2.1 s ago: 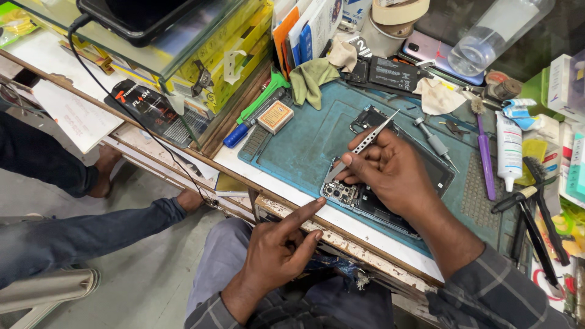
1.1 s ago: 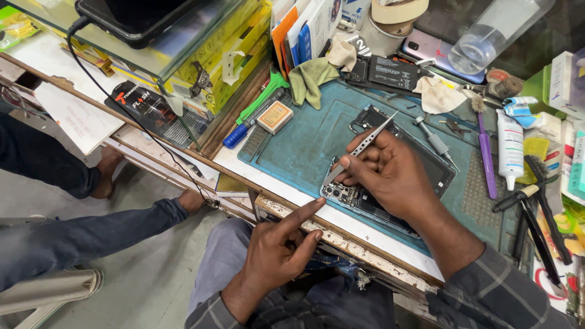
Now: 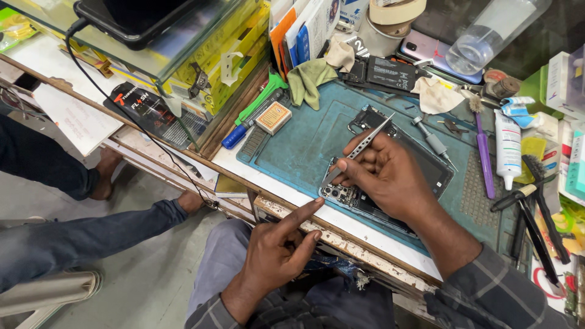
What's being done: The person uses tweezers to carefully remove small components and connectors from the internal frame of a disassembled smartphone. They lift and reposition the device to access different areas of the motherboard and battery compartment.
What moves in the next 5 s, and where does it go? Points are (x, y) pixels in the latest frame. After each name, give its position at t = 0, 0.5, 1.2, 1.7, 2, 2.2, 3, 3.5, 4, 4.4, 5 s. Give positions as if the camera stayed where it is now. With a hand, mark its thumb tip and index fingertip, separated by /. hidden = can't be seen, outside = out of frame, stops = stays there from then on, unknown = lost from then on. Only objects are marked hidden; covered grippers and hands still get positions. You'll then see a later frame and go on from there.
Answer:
metal tweezers: (359, 148) (357, 152) (359, 148) (357, 149) (356, 148) (355, 148) (353, 149) (353, 151) (353, 150) (349, 153) (353, 161)
left hand: (316, 233)/(317, 195) (317, 233)/(317, 196) (316, 233)/(318, 195) (316, 233)/(317, 196) (316, 233)/(317, 195) (316, 232)/(316, 195) (316, 232)/(316, 195) (315, 231)/(315, 194) (315, 232)/(314, 192) (315, 235)/(305, 185) (318, 239)/(309, 188)
right hand: (346, 162)/(348, 150) (344, 166)/(346, 153) (343, 166)/(346, 153) (343, 164)/(346, 151) (342, 164)/(346, 150) (342, 163)/(346, 151) (339, 163)/(344, 153) (338, 164)/(344, 153) (338, 164)/(343, 153) (333, 172)/(338, 159) (341, 183)/(345, 170)

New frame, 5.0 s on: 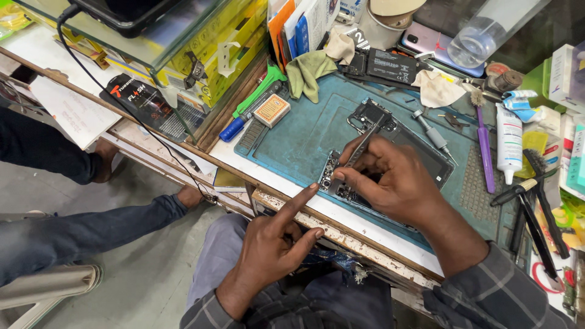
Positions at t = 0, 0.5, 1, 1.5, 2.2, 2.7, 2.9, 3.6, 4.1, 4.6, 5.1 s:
metal tweezers: (356, 154) (361, 154) (358, 153) (352, 154) (368, 158) (371, 156) (372, 154) (380, 145) (377, 174) (477, 268) (454, 277)
left hand: (319, 232)/(311, 181) (317, 232)/(310, 183) (318, 234)/(311, 183) (317, 233)/(310, 183) (318, 238)/(312, 187) (319, 209)/(308, 196) (321, 198)/(307, 190) (302, 212)/(297, 213) (263, 305)/(261, 296) (256, 292)/(263, 265) (353, 212)/(357, 190)
right hand: (342, 176)/(347, 163) (341, 175)/(346, 164) (340, 174)/(344, 164) (334, 174)/(338, 162) (348, 176)/(354, 165) (354, 170)/(359, 156) (354, 168)/(358, 154) (366, 157)/(373, 113) (384, 176)/(361, 159) (437, 247)/(445, 232) (428, 261)/(431, 245)

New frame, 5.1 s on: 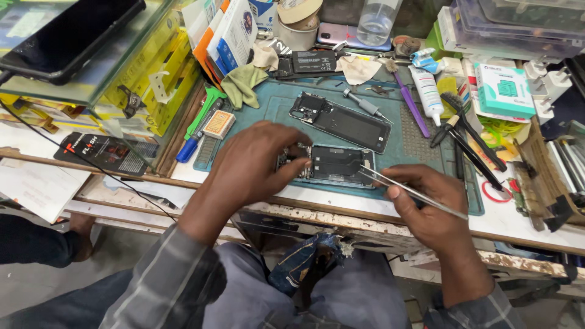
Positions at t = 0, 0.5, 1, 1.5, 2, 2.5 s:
metal tweezers: (413, 193) (414, 194) (437, 180) (442, 179) (424, 196) (422, 196)
left hand: (306, 166)/(304, 147) (330, 164)/(315, 131) (330, 177)/(318, 136) (329, 187)/(317, 137) stops
right hand: (388, 188)/(387, 175) (387, 189)/(386, 177) (410, 175)/(413, 159) (418, 169)/(420, 157) (401, 175)/(401, 165) (400, 176)/(400, 164)

